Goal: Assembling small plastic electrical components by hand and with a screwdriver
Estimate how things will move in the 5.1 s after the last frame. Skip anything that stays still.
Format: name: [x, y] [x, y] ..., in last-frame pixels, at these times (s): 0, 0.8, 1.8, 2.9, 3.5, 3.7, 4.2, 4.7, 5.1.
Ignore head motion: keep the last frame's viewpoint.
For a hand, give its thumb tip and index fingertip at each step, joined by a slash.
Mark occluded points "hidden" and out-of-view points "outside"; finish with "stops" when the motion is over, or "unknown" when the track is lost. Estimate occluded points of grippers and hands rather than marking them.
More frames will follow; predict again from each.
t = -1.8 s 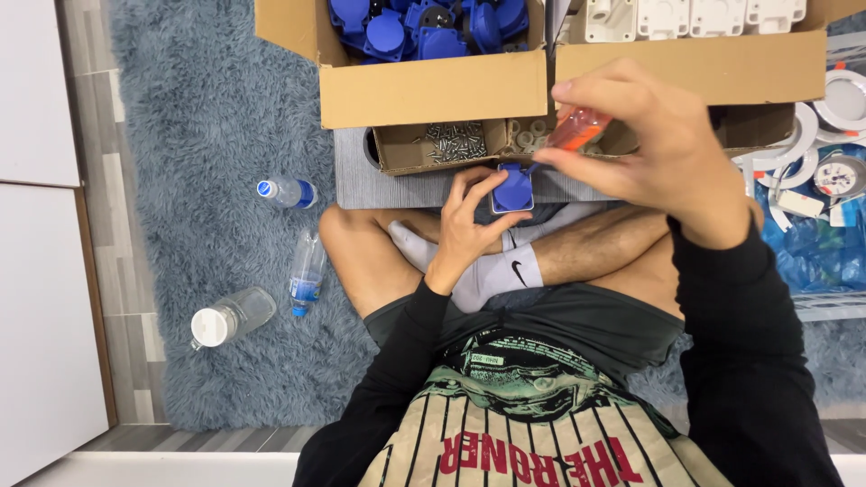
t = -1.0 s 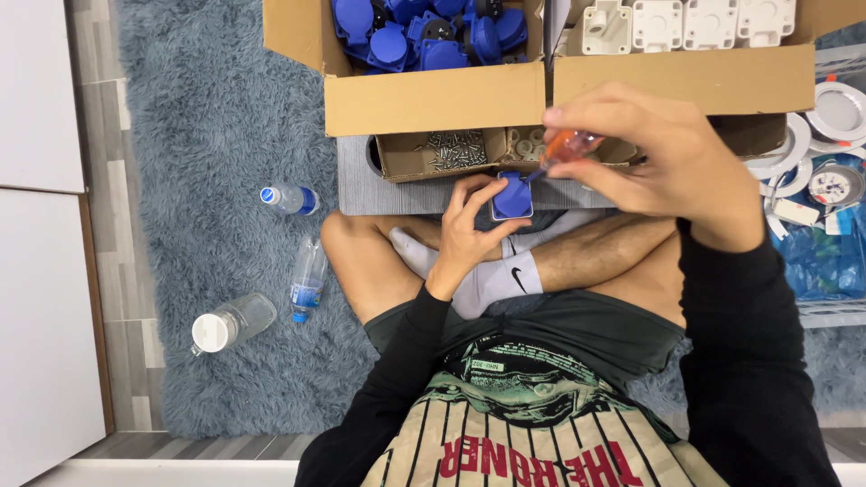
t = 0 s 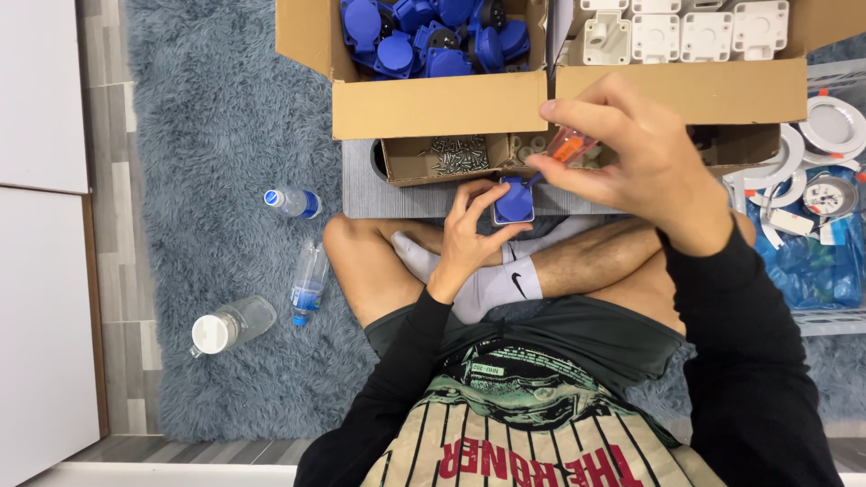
orange-handled screwdriver: [563, 152] [561, 145] [636, 226] [371, 213] [374, 159] [371, 164] [365, 221] [441, 264] [443, 259]
small metal screw: hidden hidden hidden hidden hidden hidden [450, 168] [529, 248] [532, 247]
left hand: [529, 227]/[505, 185] [528, 226]/[505, 186] [523, 221]/[499, 192] [387, 218]/[277, 239] [387, 161]/[322, 147] [386, 165]/[312, 160] [386, 225]/[263, 253] [455, 283]/[346, 260] [457, 278]/[348, 254]
right hand: [533, 161]/[550, 106] [520, 159]/[558, 94] [637, 222]/[710, 162] [535, 266]/[538, 240] [523, 265]/[521, 244] [523, 265]/[522, 245] [523, 261]/[518, 248] [528, 261]/[535, 240] [541, 252]/[543, 239]

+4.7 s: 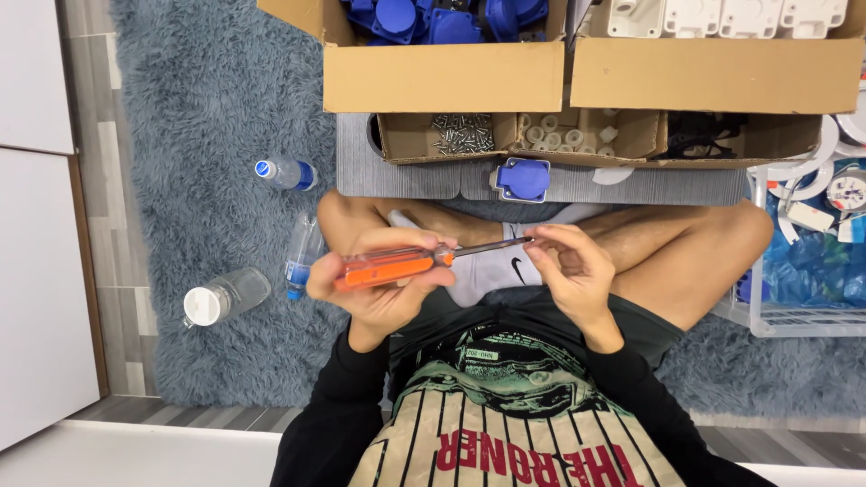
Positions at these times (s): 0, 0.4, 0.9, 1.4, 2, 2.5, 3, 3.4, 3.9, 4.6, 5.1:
orange-handled screwdriver: [433, 258] [436, 252] [435, 248] [439, 247] [431, 235] [483, 218] [530, 236] [575, 253] [569, 253] [569, 243] [568, 244]
blue-lidded socket with white base: [522, 179] [522, 179] [522, 179] [522, 179] [521, 177] [518, 178] [521, 182] [522, 197] [519, 194] [516, 186] [509, 168]
small metal screw: [530, 239] [534, 238] [532, 233] [529, 234] [513, 219] hidden hidden hidden hidden hidden hidden
left hand: [449, 277]/[328, 253] [451, 271]/[331, 245] [450, 264]/[333, 241] [455, 264]/[341, 238] [447, 248]/[333, 226] [515, 228]/[465, 192] [582, 250]/[592, 209] [583, 235]/[618, 224] [579, 236]/[614, 225] [562, 248]/[613, 222] [559, 239]/[614, 227]
right hand: [529, 250]/[538, 228] [543, 240]/[547, 227] [541, 237]/[549, 223] [538, 237]/[547, 228] [523, 199]/[525, 175] [520, 202]/[528, 178] [526, 239]/[535, 194] [530, 233]/[542, 192] [554, 233]/[567, 198] [527, 214]/[546, 180] [516, 212]/[537, 185]

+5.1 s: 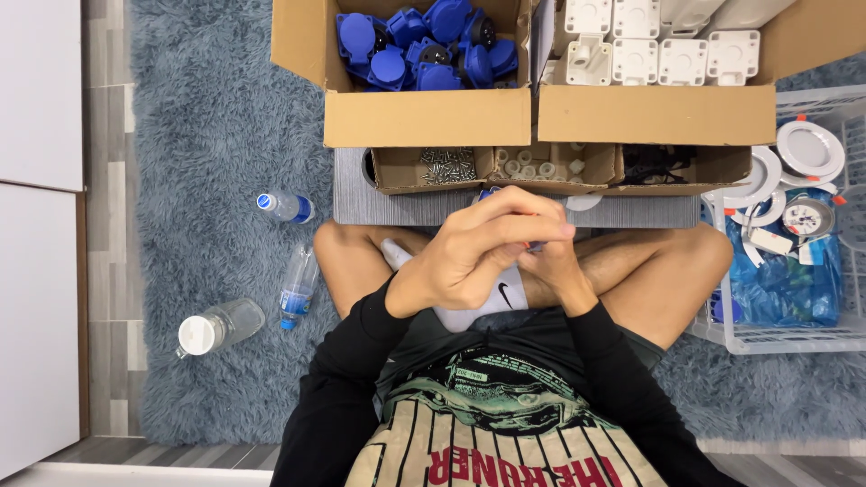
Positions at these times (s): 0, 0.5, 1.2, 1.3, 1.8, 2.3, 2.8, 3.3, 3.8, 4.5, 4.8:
orange-handled screwdriver: [533, 248] [536, 245] [530, 243] [530, 239] [529, 253] [526, 247] [520, 239] [532, 242] [536, 237] [540, 230] [542, 232]
left hand: [525, 243]/[570, 233] [532, 250]/[567, 224] [545, 249]/[567, 214] [531, 240]/[569, 215] [540, 248]/[571, 231] [539, 242]/[566, 219] [545, 248]/[555, 215] [553, 246]/[564, 218] [544, 225]/[563, 210] [526, 226]/[571, 213] [528, 215]/[569, 211]
right hand: [500, 238]/[517, 213] [504, 239]/[519, 215] [503, 236]/[515, 214] [504, 234]/[515, 214] [508, 233]/[520, 218] [493, 230]/[502, 208] [504, 238]/[515, 221] [510, 255]/[521, 236] [538, 278]/[549, 257] [541, 291]/[553, 267] [544, 295]/[555, 268]

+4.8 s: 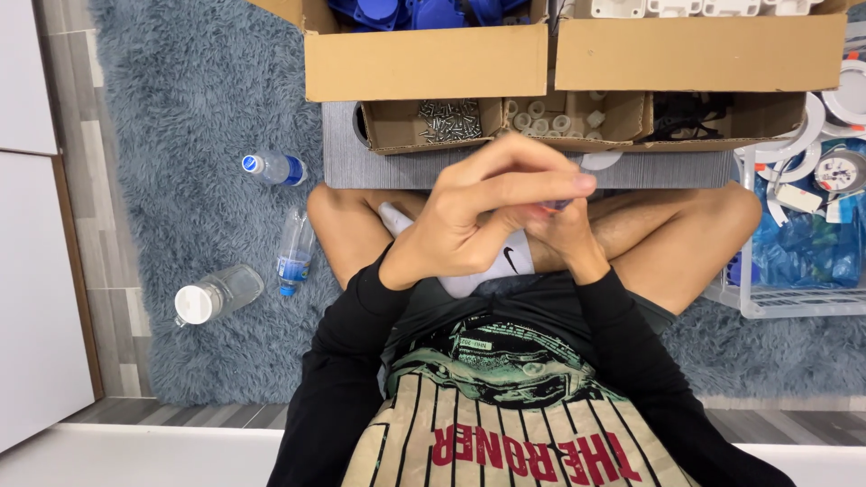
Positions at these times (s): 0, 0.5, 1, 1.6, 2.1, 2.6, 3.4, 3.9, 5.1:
orange-handled screwdriver: [549, 208] [549, 212] [549, 218] [553, 223] [551, 226] [545, 234] [537, 330] [340, 157] [337, 159]
blue-lidded socket with white base: hidden hidden [506, 180] [505, 180] [500, 162] [497, 162] [498, 170] stops
left hand: [534, 186]/[583, 184] [536, 192]/[583, 187] [533, 194]/[585, 196] [559, 230]/[589, 198] [539, 231]/[582, 206] [539, 235]/[566, 214] [552, 371]/[557, 303] [363, 155]/[275, 170] [355, 159]/[259, 186]
right hand: [547, 262]/[561, 233] [549, 266]/[561, 235] [554, 263]/[566, 227] [553, 258]/[565, 218] [505, 226]/[517, 179] [510, 224]/[515, 176] [500, 194]/[513, 171] stops

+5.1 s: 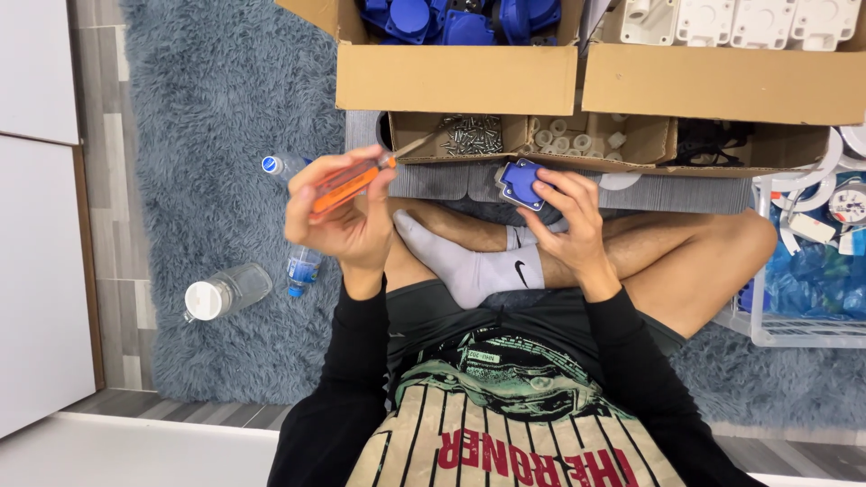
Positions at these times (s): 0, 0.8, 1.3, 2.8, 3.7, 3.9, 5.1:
orange-handled screwdriver: [375, 168] [419, 235] [421, 235] [398, 227] [418, 226] [436, 220] [513, 229]
small metal screw: hidden [548, 224] [546, 227] [509, 216] [512, 216] [519, 213] hidden
left hand: [390, 168]/[300, 190] [408, 246]/[303, 227] [406, 241]/[309, 220] [386, 231]/[283, 214] [419, 236]/[318, 209] [448, 233]/[365, 202] [519, 259]/[546, 203]
right hand: [521, 207]/[536, 183] [542, 236]/[548, 208] [547, 229]/[550, 219] [503, 216]/[532, 175] [517, 215]/[541, 167] stops

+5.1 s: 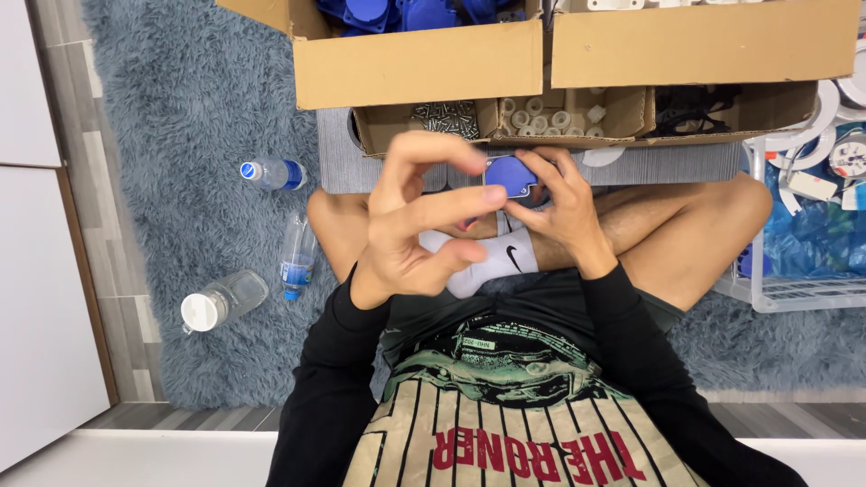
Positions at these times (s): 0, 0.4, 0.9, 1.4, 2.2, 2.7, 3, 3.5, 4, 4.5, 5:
left hand: [475, 253]/[500, 192] [446, 216]/[501, 185] [460, 213]/[503, 176] [454, 218]/[502, 187] [470, 214]/[505, 187] [456, 217]/[504, 189] [485, 231]/[499, 186] [489, 236]/[505, 198] [488, 231]/[510, 200] [481, 225]/[510, 193] [468, 219]/[511, 201]

